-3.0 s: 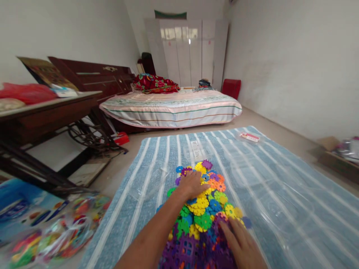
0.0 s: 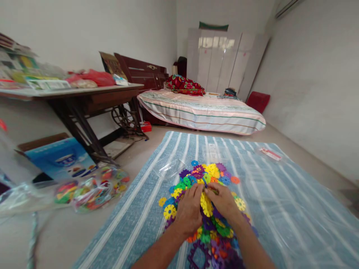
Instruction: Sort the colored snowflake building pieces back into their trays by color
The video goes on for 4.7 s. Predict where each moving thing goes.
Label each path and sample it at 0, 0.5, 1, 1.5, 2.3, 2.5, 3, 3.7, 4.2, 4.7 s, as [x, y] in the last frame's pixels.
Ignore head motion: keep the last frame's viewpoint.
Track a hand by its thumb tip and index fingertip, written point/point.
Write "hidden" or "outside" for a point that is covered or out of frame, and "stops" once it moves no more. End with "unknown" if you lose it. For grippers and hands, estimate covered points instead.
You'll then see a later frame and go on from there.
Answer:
left hand: [198, 208]/[203, 186] [212, 207]/[209, 190] [219, 237]/[220, 207] [221, 175]/[216, 168] [218, 191]/[222, 183] [218, 207]/[222, 195] [179, 229]/[175, 203] [196, 236]/[193, 203] [201, 236]/[201, 207] [213, 219]/[211, 198]
right hand: [206, 190]/[204, 191] [224, 255]/[230, 220] [224, 230]/[228, 206] [229, 221]/[230, 200] [225, 192]/[226, 182] [219, 186]/[218, 178] [218, 182]/[215, 177] [213, 212]/[207, 213] [203, 191]/[198, 190] [235, 237]/[232, 219]

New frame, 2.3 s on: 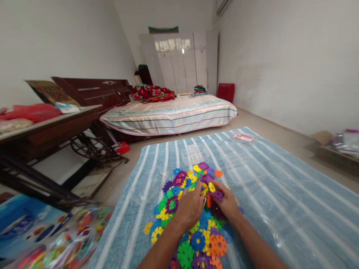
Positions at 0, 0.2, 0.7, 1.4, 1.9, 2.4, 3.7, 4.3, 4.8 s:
pile of colorful snowflake pieces: [192, 217] [191, 215] [192, 219] [196, 214] [198, 213] [200, 215] [199, 219] [195, 223] [195, 221]
left hand: [202, 196]/[205, 185] [204, 214]/[206, 198] [174, 253]/[164, 226] [192, 251]/[182, 218] [197, 249]/[191, 218] [205, 225]/[199, 205] [190, 200]/[178, 190] [192, 195]/[191, 185] [187, 193]/[188, 184]
right hand: [210, 193]/[210, 182] [202, 190]/[201, 182] [203, 185]/[199, 181] [202, 219]/[196, 223] [188, 202]/[183, 202] [227, 235]/[221, 219] [209, 212]/[211, 188] [194, 206]/[192, 189] [209, 235]/[198, 226]

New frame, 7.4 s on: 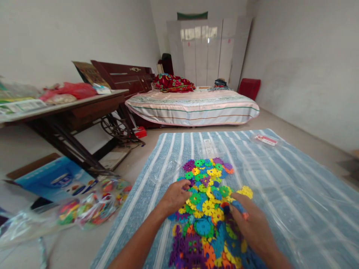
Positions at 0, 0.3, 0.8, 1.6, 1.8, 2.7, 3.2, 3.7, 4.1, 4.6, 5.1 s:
pile of colorful snowflake pieces: [206, 211] [206, 212] [210, 219] [211, 209] [210, 208] [211, 202] [209, 199] [209, 203] [208, 201] [210, 201] [211, 206]
left hand: [191, 194]/[193, 188] [193, 202]/[194, 186] [189, 232]/[190, 202] [203, 229]/[199, 199] [207, 207]/[199, 181] outside/[213, 239] [215, 245]/[210, 213] [188, 212]/[177, 197] [198, 213]/[191, 198] [204, 209]/[197, 195] [194, 201]/[188, 190]
right hand: [233, 207]/[230, 197] [227, 214]/[230, 198] [240, 238]/[237, 211] [218, 210]/[217, 188] [217, 190]/[220, 171] [221, 236]/[221, 213] [223, 243]/[231, 207] [236, 194]/[242, 184] [221, 202]/[221, 188] [227, 200]/[227, 188] [236, 195]/[232, 191]

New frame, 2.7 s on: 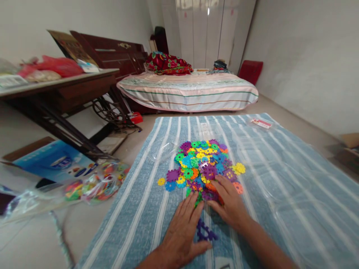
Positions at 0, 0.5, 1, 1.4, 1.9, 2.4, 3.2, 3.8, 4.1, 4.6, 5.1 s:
left hand: [207, 245]/[204, 204] [206, 208]/[202, 184] [183, 185]/[172, 173] [192, 185]/[186, 173] [197, 182]/[191, 170] [188, 176]/[183, 167] [197, 158]/[198, 158] [196, 167]/[200, 162] [185, 163]/[186, 156] [187, 174]/[184, 162] [179, 168]/[176, 162]
right hand: [211, 202]/[211, 184] [212, 207]/[221, 179] [226, 169]/[232, 161] [212, 175]/[213, 164] [218, 174]/[218, 165] [226, 170]/[223, 168] [223, 170]/[221, 168] stops

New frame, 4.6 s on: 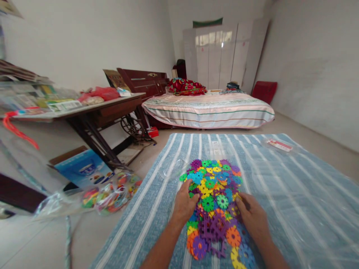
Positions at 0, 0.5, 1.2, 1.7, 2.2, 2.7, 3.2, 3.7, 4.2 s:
clear plastic tray: [270, 179] [270, 179] [270, 179] [270, 179] [270, 179] [270, 179] [270, 179] [271, 180] [268, 171]
left hand: [197, 195]/[194, 181] [189, 187]/[187, 180] [198, 181]/[195, 175] [193, 183]/[193, 178] [194, 181]/[192, 176] [189, 178]/[188, 176] [188, 180]/[189, 179] stops
right hand: [238, 199]/[237, 195] [238, 199]/[236, 196] [237, 198]/[236, 195] [238, 198]/[236, 195] [238, 196]/[235, 193] [238, 194]/[235, 191] [313, 206]/[284, 187] [289, 192]/[277, 186] [287, 185]/[278, 184]

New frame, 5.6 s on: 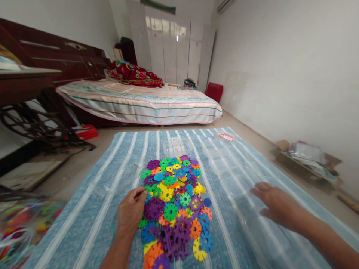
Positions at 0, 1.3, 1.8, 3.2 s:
right hand: [265, 209]/[251, 196] [250, 203]/[248, 206] [250, 200]/[247, 200] [201, 227]/[193, 219]

